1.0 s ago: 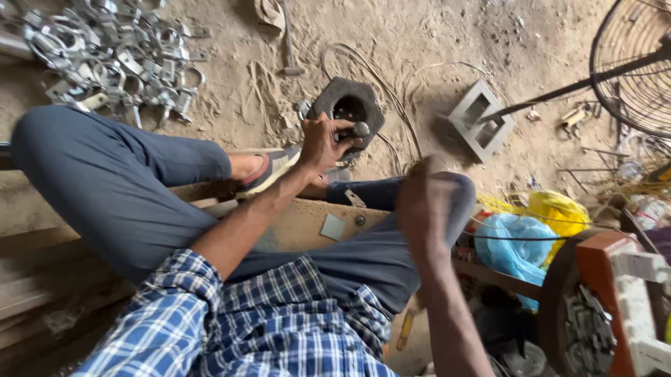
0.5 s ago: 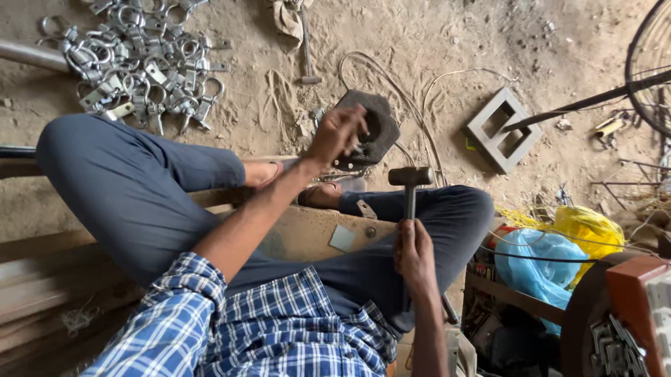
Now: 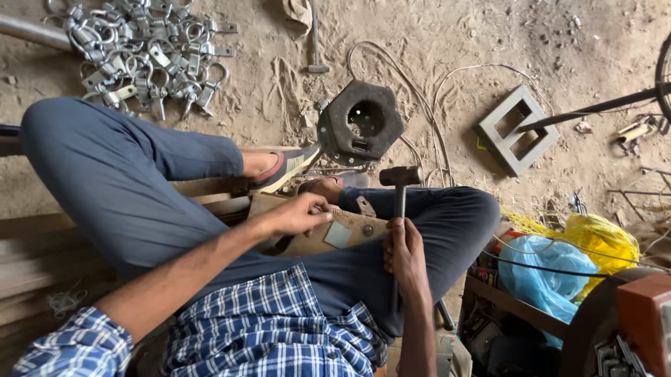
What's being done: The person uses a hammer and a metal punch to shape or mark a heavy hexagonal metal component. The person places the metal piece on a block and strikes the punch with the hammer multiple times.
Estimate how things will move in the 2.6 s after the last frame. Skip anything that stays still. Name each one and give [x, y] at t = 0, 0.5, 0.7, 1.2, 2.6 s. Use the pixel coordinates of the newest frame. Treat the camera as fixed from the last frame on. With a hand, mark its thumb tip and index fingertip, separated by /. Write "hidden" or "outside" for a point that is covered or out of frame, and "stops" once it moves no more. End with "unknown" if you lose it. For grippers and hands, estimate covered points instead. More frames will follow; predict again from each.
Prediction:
left hand: [333, 216]/[334, 212] [354, 182]/[346, 178] [356, 154]/[364, 142] [363, 152]/[355, 147] [315, 235]/[309, 217]
right hand: [398, 218]/[386, 230] [403, 218]/[391, 229] [404, 220]/[392, 229] [407, 218]/[391, 229] [410, 217]/[397, 218]

